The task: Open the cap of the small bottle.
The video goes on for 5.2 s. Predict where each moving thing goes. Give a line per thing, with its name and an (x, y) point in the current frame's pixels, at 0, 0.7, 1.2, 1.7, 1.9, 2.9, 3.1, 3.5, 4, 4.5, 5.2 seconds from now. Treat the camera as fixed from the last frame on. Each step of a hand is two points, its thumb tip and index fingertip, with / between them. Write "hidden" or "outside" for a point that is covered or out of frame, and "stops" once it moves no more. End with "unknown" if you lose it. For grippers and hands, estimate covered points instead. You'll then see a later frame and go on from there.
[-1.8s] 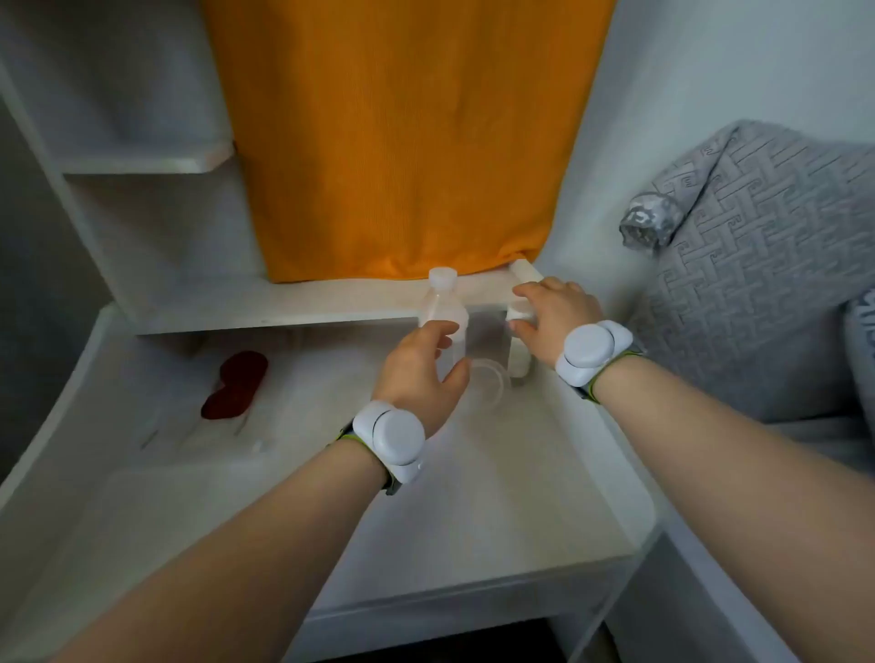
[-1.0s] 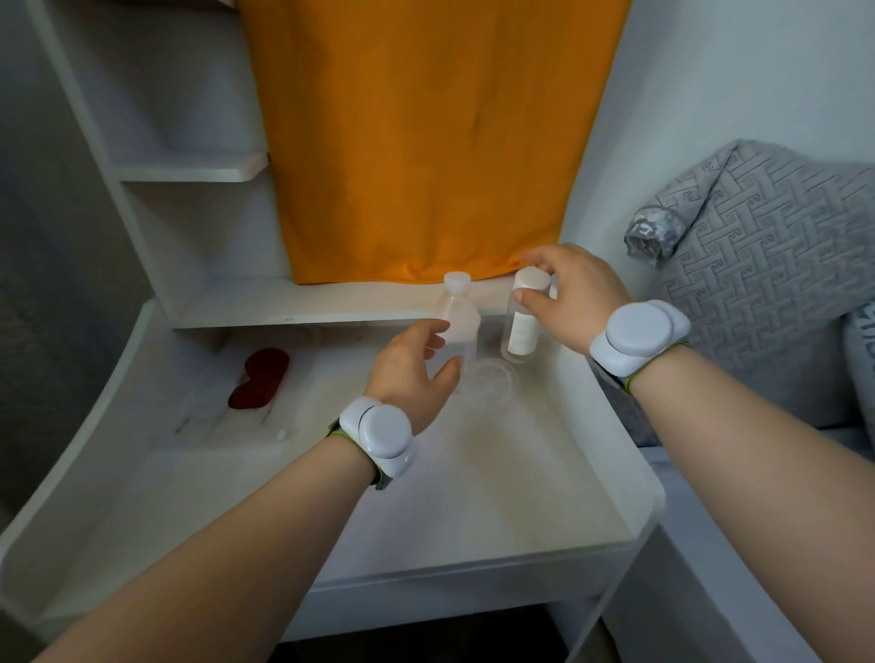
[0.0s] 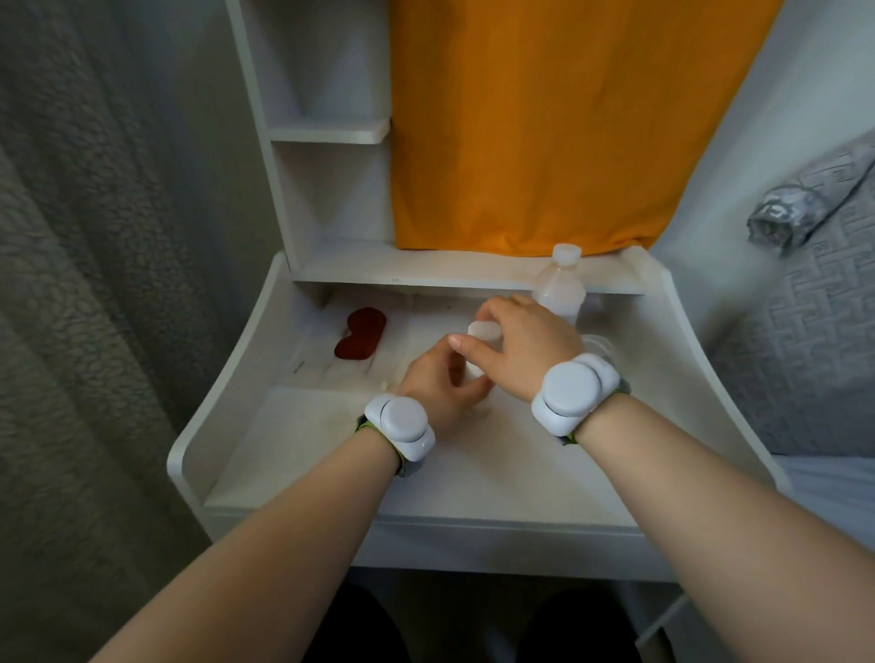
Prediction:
small clear bottle with white label: (477, 373) (480, 377) (480, 380) (482, 380) (481, 381) (464, 386) (470, 376) stops
right hand: (453, 330)/(479, 315) (452, 331)/(476, 325) (443, 328)/(479, 317) (456, 327)/(480, 324) (455, 330)/(478, 327) (453, 330)/(469, 335) (451, 330)/(474, 323) (453, 334)/(470, 313) (458, 339)/(465, 320) (467, 342)/(460, 317) (454, 344)/(471, 311)

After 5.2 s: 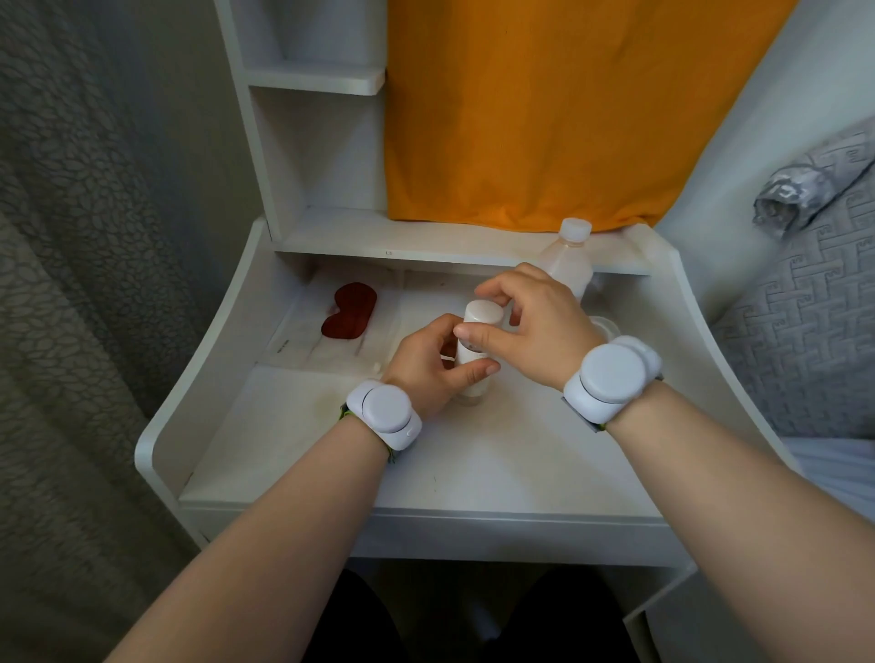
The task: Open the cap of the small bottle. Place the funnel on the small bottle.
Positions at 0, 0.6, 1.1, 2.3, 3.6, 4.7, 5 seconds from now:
small clear bottle with white label: (473, 361) (474, 362) (473, 361) (473, 360) (464, 342) (476, 339) (476, 339)
off-white small bottle cap: (483, 314) (485, 314) (485, 313) (486, 314) (520, 344) (506, 373) (506, 373)
left hand: (492, 361)/(473, 340) (495, 362)/(476, 340) (494, 360)/(477, 341) (493, 363)/(474, 344) (482, 344)/(469, 314) (511, 299)/(500, 253) (585, 328)/(578, 289)
right hand: (457, 325)/(475, 289) (466, 320)/(475, 298) (469, 320)/(469, 290) (458, 327)/(473, 299) (505, 346)/(515, 336) (598, 326)/(607, 302) (603, 347)/(618, 313)

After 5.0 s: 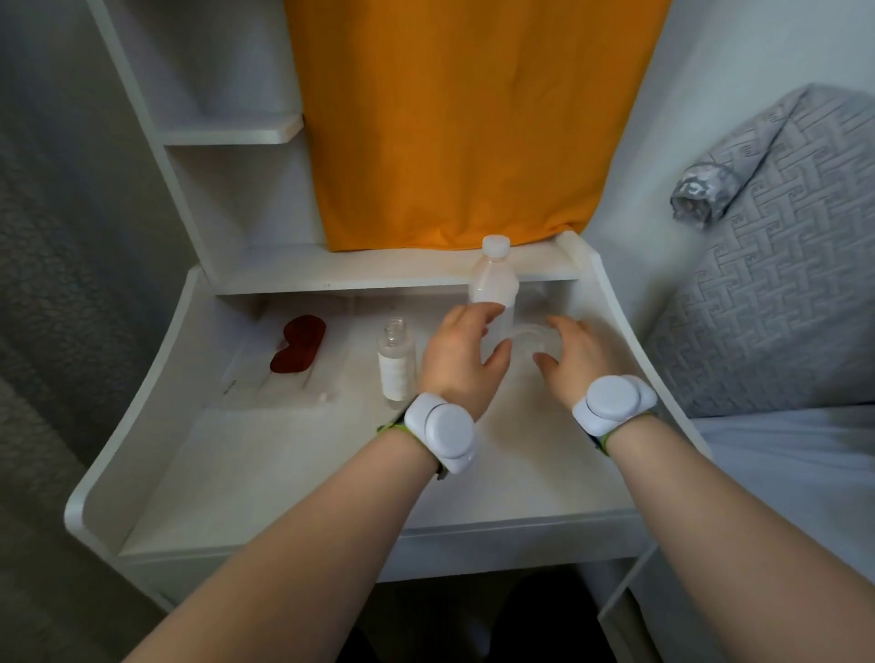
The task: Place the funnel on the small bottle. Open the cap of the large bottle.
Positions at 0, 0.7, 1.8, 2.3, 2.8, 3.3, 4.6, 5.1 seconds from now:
clear plastic funnel: (535, 346) (537, 335) (461, 248) (410, 276) (394, 304) stops
large clear plastic bottle: (491, 294) (491, 294) (491, 294) (491, 294) (491, 294) (491, 294) (511, 320) (513, 354)
white large bottle cap: (495, 246) (495, 246) (495, 246) (495, 246) (495, 246) (495, 246) (517, 266) (519, 294)
left hand: (506, 338)/(498, 302) (510, 340)/(508, 324) (403, 336)/(377, 300) (407, 360)/(390, 330) (410, 359)/(389, 332) (404, 353)/(367, 311) (521, 356)/(476, 298) (547, 360)/(495, 311)
right hand: (537, 352)/(549, 318) (550, 342)/(560, 314) (444, 269)/(484, 217) (391, 297)/(423, 243) (372, 321)/(411, 263) (382, 310)/(423, 248) (502, 277)/(500, 251) (498, 305)/(505, 276)

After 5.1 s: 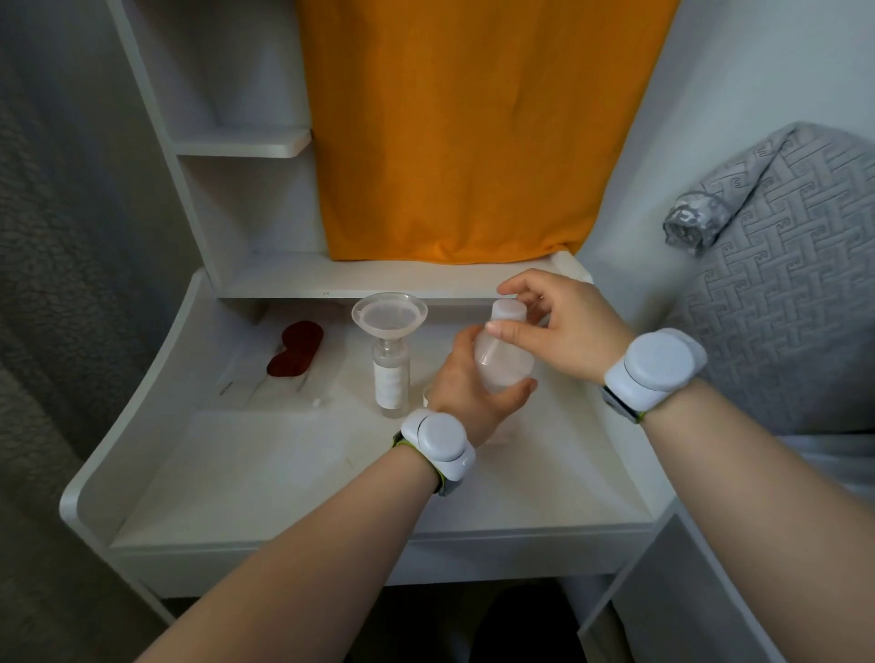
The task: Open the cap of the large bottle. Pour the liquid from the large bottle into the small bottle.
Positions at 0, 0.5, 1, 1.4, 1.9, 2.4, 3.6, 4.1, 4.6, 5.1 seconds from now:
left hand: (534, 376)/(486, 326) (529, 378)/(488, 330) (528, 379)/(489, 329) (528, 380)/(489, 330) (528, 379)/(487, 331) (527, 381)/(487, 332) (527, 384)/(489, 333) (527, 386)/(490, 335) (528, 369)/(488, 327) (519, 372)/(464, 306)
right hand: (487, 321)/(496, 293) (484, 310)/(504, 308) (498, 315)/(488, 309) (511, 317)/(486, 328) (504, 312)/(481, 297) (497, 307)/(483, 289) (533, 392)/(542, 389) (530, 410)/(533, 401) (510, 408)/(510, 343) (492, 382)/(508, 324)

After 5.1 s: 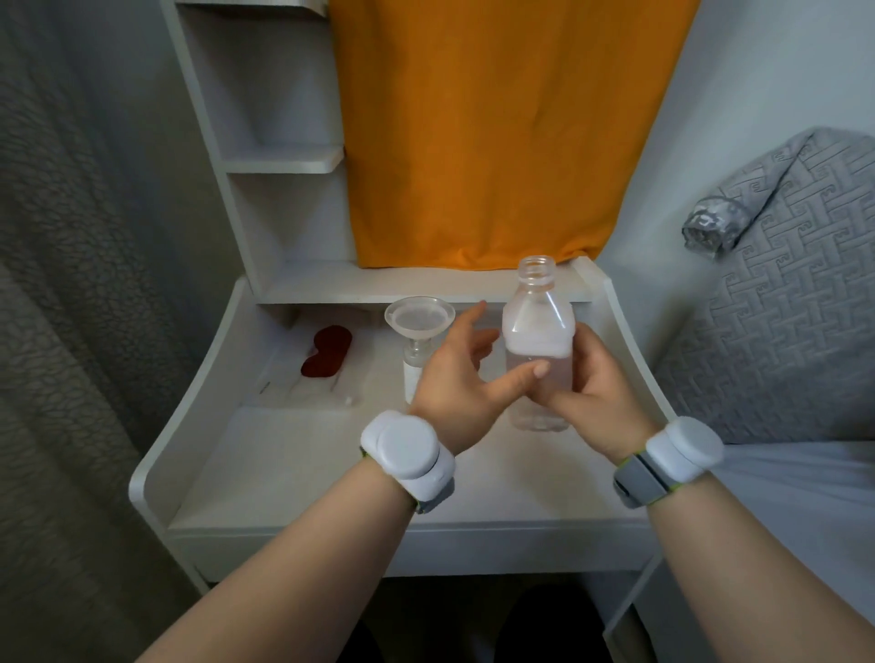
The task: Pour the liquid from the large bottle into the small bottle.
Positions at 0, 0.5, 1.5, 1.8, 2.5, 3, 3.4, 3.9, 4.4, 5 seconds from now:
large clear plastic bottle: (539, 350) (518, 341) (512, 323) (512, 311) (508, 303) (507, 298) stops
left hand: (545, 368)/(491, 307) (445, 367)/(399, 332) (434, 376)/(428, 347) (432, 379)/(428, 349) stops
right hand: (519, 377)/(533, 324) (500, 378)/(517, 315) (507, 358)/(511, 287) (513, 348)/(514, 273) (515, 335)/(505, 261) (518, 332)/(504, 258) stops

